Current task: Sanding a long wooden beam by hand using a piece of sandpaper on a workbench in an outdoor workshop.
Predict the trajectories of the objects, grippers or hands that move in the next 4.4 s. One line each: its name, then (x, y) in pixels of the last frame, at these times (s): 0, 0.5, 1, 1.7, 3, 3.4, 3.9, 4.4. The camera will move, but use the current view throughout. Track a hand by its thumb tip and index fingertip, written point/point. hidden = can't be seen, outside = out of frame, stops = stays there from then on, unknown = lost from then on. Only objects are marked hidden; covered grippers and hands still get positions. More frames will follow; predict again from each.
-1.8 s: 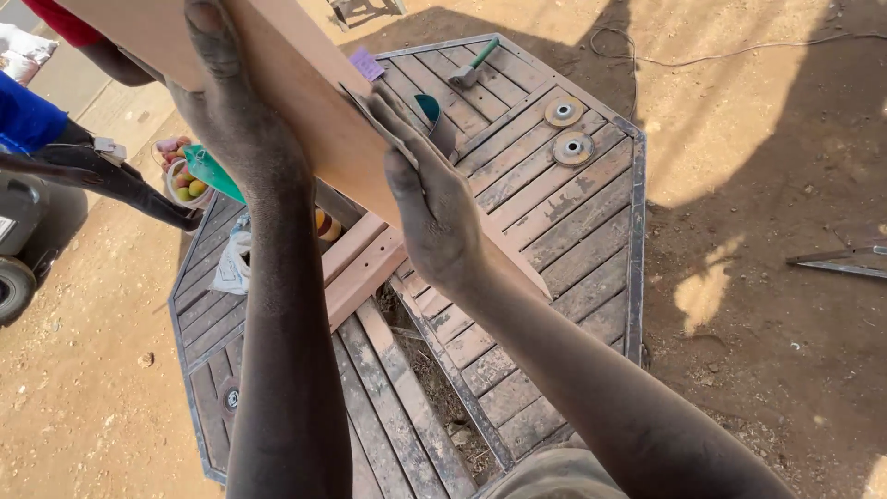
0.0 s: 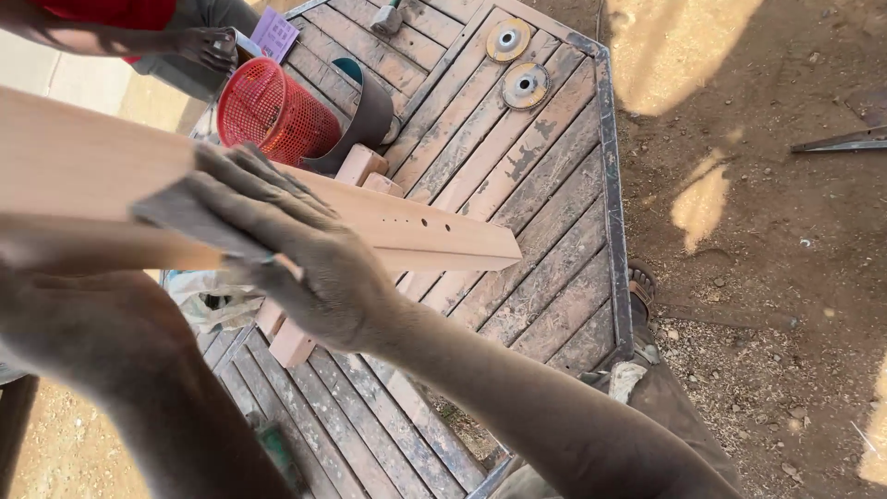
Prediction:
long wooden beam: (229, 194) (203, 196) (181, 197) outside outside outside (206, 75) (258, 177)
folded piece of sandpaper: (194, 215) (400, 220) (443, 224) (406, 79) hidden (168, 100) (238, 98) (460, 241)
right hand: (252, 251)/(233, 174) (408, 235)/(414, 203) (450, 236)/(452, 215) (406, 133)/(419, 52) unknown

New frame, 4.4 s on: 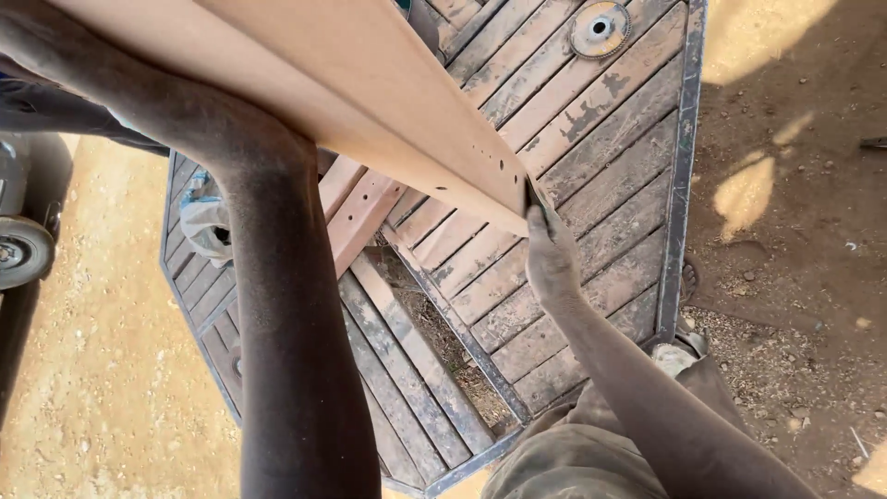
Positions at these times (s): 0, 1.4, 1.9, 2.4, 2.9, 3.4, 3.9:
long wooden beam: (333, 90) (255, 149) (274, 176) (149, 58) (124, 62) (98, 110) (58, 55)
folded piece of sandpaper: (532, 197) (486, 206) (547, 234) (152, 149) (283, 156) (488, 259) (413, 236)
left hand: (68, 43)/(2, 11) (52, 138)/(80, 34) (93, 161)/(111, 101) (141, 104)/(64, 108) (23, 90)/(57, 41) (102, 212)/(142, 133) (73, 168)/(190, 126)
right hand: (536, 211)/(519, 229) (487, 231)/(487, 200) (555, 241)/(555, 229) (207, 229)/(157, 123) (285, 216)/(294, 116) (482, 283)/(490, 242) (409, 286)/(419, 211)

